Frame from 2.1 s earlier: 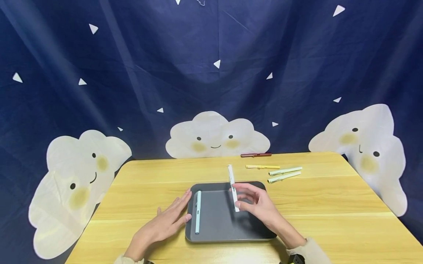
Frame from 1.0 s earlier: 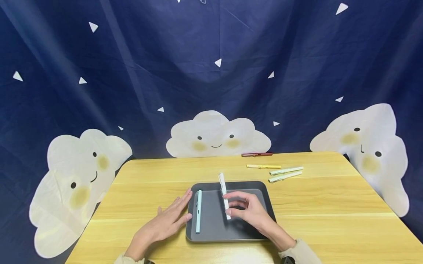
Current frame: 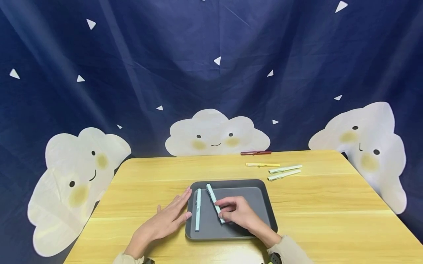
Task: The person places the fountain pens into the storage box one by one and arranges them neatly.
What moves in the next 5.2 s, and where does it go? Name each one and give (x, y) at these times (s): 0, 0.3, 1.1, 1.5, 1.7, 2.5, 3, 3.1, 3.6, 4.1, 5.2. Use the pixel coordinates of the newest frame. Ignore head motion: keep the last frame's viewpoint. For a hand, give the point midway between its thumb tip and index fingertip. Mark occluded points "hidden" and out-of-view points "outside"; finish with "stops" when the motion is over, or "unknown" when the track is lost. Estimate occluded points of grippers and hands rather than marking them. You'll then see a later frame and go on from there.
light blue fountain pen: (215, 203) (214, 205) (210, 206) stops
right hand: (216, 212) (214, 213) (209, 216) (205, 217) (204, 217) (209, 208) (222, 199) (225, 198) (236, 188) (246, 181) (265, 171)

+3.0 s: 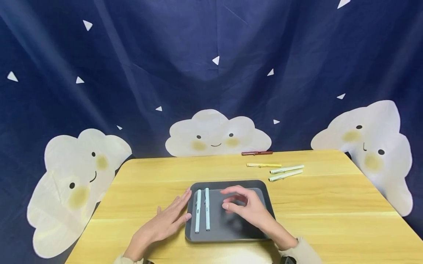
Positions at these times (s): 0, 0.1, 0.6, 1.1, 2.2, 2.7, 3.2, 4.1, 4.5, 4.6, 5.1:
right hand: (222, 201) (225, 200) (236, 189) (246, 183) (265, 173) (275, 168) (281, 169) (289, 171) stops

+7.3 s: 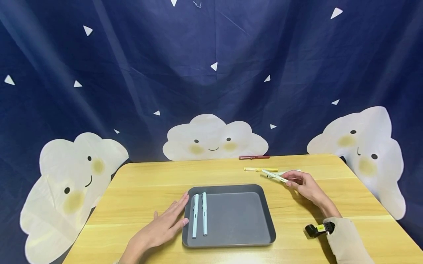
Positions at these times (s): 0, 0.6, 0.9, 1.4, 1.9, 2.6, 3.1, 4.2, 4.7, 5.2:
pale green fountain pen: (278, 177) (279, 175) (280, 174) (280, 171) (280, 172) (276, 172) (271, 172) (264, 173) (255, 177) (249, 179)
right hand: (284, 181) (283, 180) (283, 179) (284, 175) (282, 175) (276, 176) (272, 174) (264, 177) (256, 181) (249, 185)

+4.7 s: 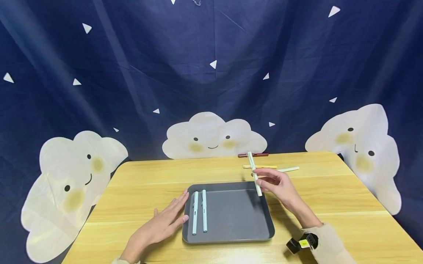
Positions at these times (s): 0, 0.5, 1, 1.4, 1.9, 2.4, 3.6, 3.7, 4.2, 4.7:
pale green fountain pen: (254, 174) (249, 177) (241, 182) (237, 185) (230, 190) (224, 198) (219, 205) (219, 206) (218, 207) (217, 209)
right hand: (255, 178) (249, 182) (240, 187) (236, 190) (229, 195) (222, 203) (217, 210) (217, 210) (217, 212) (214, 214)

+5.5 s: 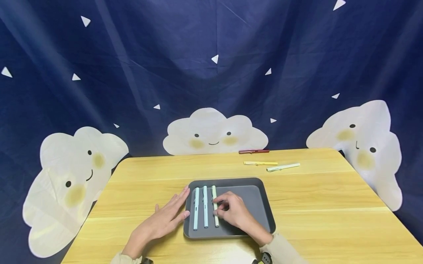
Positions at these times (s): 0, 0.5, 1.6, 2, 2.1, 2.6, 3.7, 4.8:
right hand: (213, 209) (214, 208) (234, 198) (245, 190) (248, 188) (261, 176) (280, 161) (289, 160)

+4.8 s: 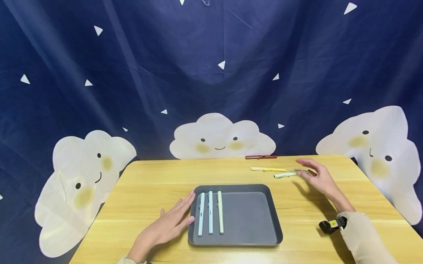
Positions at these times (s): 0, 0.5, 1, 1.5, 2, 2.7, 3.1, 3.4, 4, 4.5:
right hand: (297, 166) (297, 170) (293, 176) (295, 178) (297, 178) (295, 179) (297, 174) (296, 173) stops

